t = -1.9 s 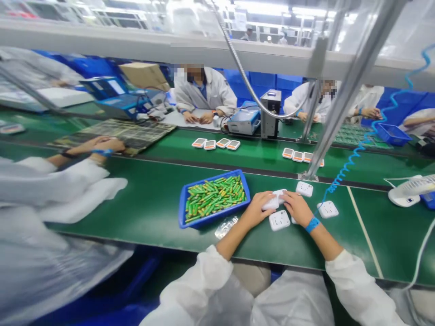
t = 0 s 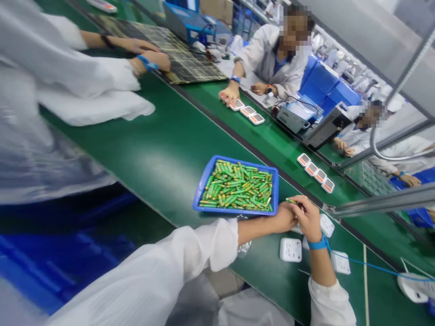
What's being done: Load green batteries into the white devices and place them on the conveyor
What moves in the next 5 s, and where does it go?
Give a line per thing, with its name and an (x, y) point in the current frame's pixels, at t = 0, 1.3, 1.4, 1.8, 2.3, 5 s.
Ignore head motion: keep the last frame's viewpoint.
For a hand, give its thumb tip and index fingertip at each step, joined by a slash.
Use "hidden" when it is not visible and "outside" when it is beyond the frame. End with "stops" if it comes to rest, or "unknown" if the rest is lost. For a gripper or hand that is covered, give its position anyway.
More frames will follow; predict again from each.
pair of green batteries: (290, 200) (307, 215) (307, 216) (307, 215) (307, 214) hidden
right hand: (293, 203)/(289, 201) (308, 221)/(304, 215) (306, 223)/(302, 216) (308, 220)/(304, 213) (313, 217)/(310, 211) (297, 199)/(298, 192)

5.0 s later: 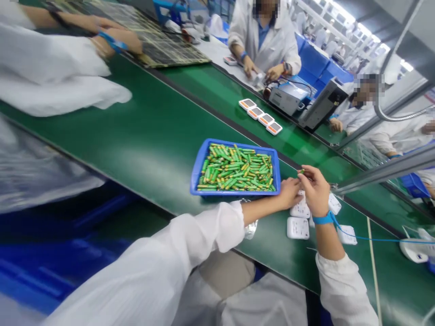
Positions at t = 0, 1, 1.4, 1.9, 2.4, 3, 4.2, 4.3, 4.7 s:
green battery: (301, 171) (306, 207) (308, 208) hidden hidden (306, 208) stops
green battery: hidden hidden hidden hidden (299, 177) (309, 209) hidden hidden hidden
left hand: (303, 197)/(305, 190) (299, 197)/(302, 193) (301, 198)/(304, 193) (311, 185)/(309, 174) (307, 221)/(312, 194) (302, 220)/(310, 193) unknown
right hand: (300, 175)/(300, 168) (307, 219)/(301, 212) (312, 217)/(306, 207) (260, 170)/(253, 172) (296, 180)/(294, 175) (312, 209)/(306, 205) (254, 170)/(249, 162) (246, 164)/(241, 156) (252, 162)/(245, 157)

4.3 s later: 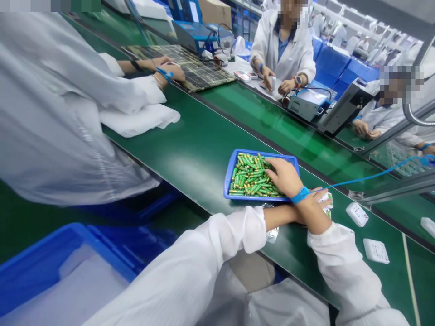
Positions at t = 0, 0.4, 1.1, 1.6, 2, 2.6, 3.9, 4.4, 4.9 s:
pair of green batteries: hidden (274, 165) (341, 212) (331, 234) (333, 240) (330, 243) (331, 239) (329, 235) (326, 240)
left hand: (322, 217)/(330, 202) (323, 217)/(330, 202) (324, 228)/(330, 201) (318, 248)/(330, 221) (317, 248)/(331, 219) stops
right hand: (268, 171)/(264, 163) (273, 168)/(267, 164) (342, 214)/(341, 208) (336, 242)/(331, 237) (336, 246)/(333, 238) (334, 254)/(326, 249) (334, 244)/(330, 242) (333, 236)/(330, 233) (321, 253)/(323, 229)

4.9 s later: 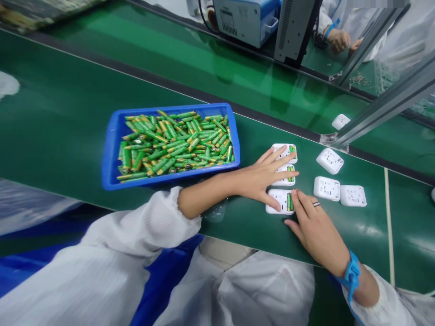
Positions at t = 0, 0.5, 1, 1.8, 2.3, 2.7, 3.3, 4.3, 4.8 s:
white device with orange-trimmed screen: (280, 201) (281, 201) (299, 204) (319, 226) (389, 213) (424, 224) stops
white device with orange-trimmed screen: (283, 176) (283, 176) (283, 178) (283, 205) (283, 205) (273, 217) (375, 221) (405, 219) (405, 219)
white device with orange-trimmed screen: (285, 154) (285, 154) (287, 158) (287, 176) (288, 178) (277, 187) (329, 245) (387, 218) (390, 223)
white square device: (341, 121) (341, 121) (341, 121) (341, 121) (341, 121) (341, 121) (341, 121) (341, 121) (333, 127)
pair of green batteries: (292, 151) (292, 151) (294, 155) (292, 174) (294, 177) hidden hidden hidden hidden
green battery: (290, 174) (290, 174) (289, 178) (294, 206) (294, 206) hidden hidden hidden hidden
green battery: (293, 174) (293, 174) (292, 179) (302, 212) (302, 212) hidden hidden hidden hidden
pair of green batteries: (290, 202) (290, 201) (308, 209) hidden hidden hidden hidden hidden hidden
left hand: (280, 211)/(298, 174) (279, 210)/(297, 174) (283, 184)/(293, 165) (283, 185)/(288, 165) (282, 186)/(293, 163) (278, 198)/(283, 168) (318, 236)/(327, 238) (380, 239)/(389, 235) unknown
right hand: (286, 217)/(286, 191) (280, 212)/(286, 186) (294, 218)/(299, 192) (327, 236)/(329, 217) (376, 227)/(371, 210) (261, 231)/(281, 204) (373, 230)/(376, 212) (404, 258)/(403, 240) (354, 245)/(351, 233)

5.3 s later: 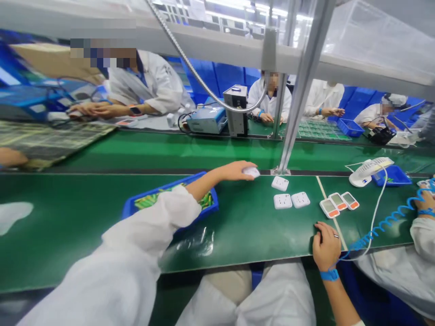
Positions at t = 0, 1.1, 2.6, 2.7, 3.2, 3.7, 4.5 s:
white square device: (283, 201) (256, 220) (258, 206) stops
white square device: (251, 172) (219, 211) (235, 190) (239, 190) (243, 190) (243, 190) (248, 191)
pair of green batteries: hidden hidden (246, 187) (260, 185) (260, 189) stops
left hand: (262, 185)/(261, 173) (254, 231)/(253, 211) (251, 195)/(253, 187) (250, 198)/(251, 188) (250, 200)/(250, 192) (249, 199)/(250, 192) (247, 201)/(254, 194)
right hand: (318, 234)/(313, 227) (249, 203)/(242, 198) (239, 190)/(238, 190) (255, 188)/(254, 186) (259, 190)/(258, 190) (258, 198)/(253, 193) (262, 188)/(260, 189)

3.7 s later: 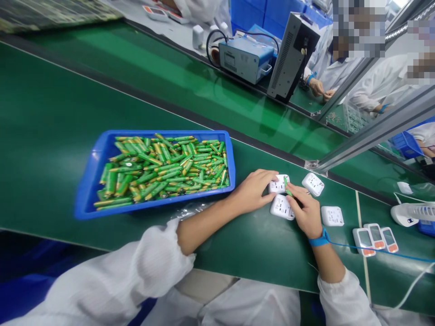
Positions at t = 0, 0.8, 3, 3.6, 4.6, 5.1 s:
pair of green batteries: hidden hidden hidden (285, 210) (292, 211) (298, 213)
right hand: (288, 197)/(283, 188) (298, 187)/(292, 186) unknown

